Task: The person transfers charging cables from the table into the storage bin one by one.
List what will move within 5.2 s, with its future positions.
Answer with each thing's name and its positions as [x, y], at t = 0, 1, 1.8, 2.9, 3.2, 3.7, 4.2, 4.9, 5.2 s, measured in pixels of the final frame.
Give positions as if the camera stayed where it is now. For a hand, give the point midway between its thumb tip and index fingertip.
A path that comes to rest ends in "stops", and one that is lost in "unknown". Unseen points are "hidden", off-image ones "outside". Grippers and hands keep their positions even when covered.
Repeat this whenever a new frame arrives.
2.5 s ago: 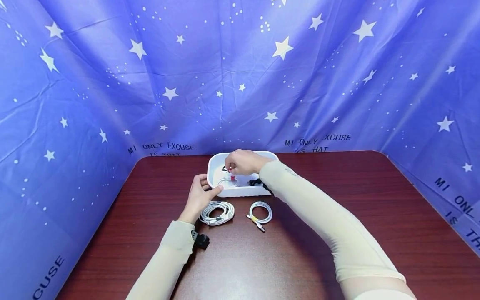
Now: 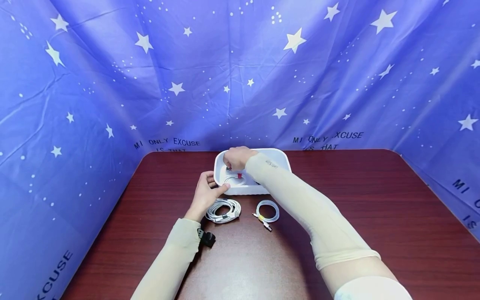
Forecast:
right hand: [238, 169] [236, 165] [244, 172] [260, 183] [264, 188] [270, 198] [276, 205] stops

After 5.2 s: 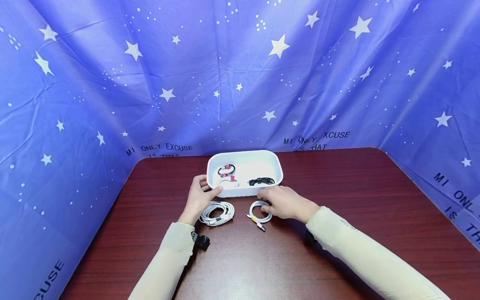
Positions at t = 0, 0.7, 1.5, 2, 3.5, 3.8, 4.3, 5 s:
coiled white cable with yellow tie: [260, 212] [261, 213] [264, 214] [265, 214] [263, 203] [263, 199] [263, 187] [261, 174]
right hand: [268, 206] [269, 209] [271, 209] [271, 209] [268, 196] [267, 191] [266, 179] [262, 166]

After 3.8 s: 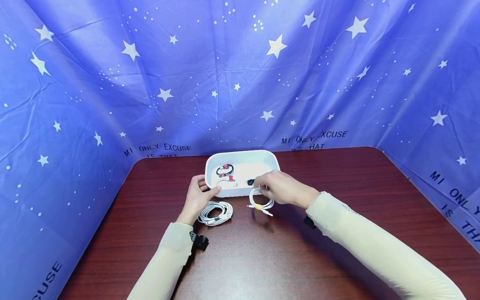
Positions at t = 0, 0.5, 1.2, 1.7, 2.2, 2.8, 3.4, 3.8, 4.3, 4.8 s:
coiled white cable with yellow tie: [261, 198] [261, 186] [259, 174] [259, 168] [255, 163] [256, 164] [257, 167] stops
right hand: [266, 191] [264, 178] [260, 165] [260, 159] [257, 155] [257, 157] [257, 159] [258, 162] stops

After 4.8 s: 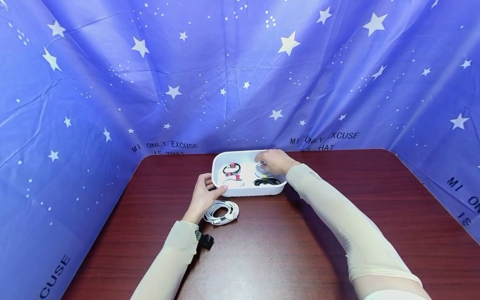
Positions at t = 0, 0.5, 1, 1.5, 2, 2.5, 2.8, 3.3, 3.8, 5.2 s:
right hand: [264, 164] [263, 164] [259, 168] [259, 174] [253, 188] [244, 201] [239, 208] [233, 217] [229, 221] [232, 224]

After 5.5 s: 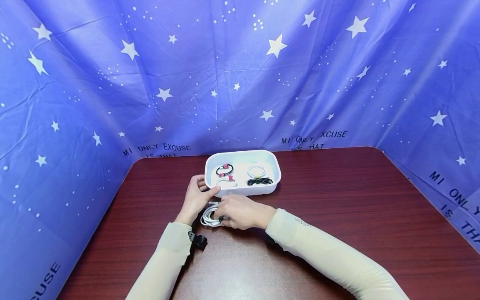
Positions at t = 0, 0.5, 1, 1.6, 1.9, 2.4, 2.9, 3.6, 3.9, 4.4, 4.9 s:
coiled white cable with dark green tie: [215, 213] [215, 213] [216, 212] [221, 208] [223, 201] [224, 188] [224, 176] [223, 169] stops
right hand: [226, 224] [225, 224] [226, 223] [233, 217] [234, 211] [235, 197] [233, 185] [232, 174] [234, 171] [238, 169] [236, 168]

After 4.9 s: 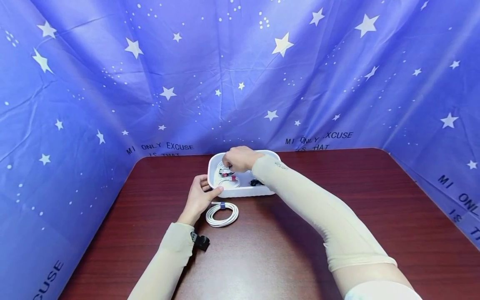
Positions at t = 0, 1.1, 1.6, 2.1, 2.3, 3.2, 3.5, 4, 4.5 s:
right hand: [239, 168] [239, 171] [238, 169] [235, 165] [233, 166] [237, 186] [235, 196] [234, 208] [232, 216]

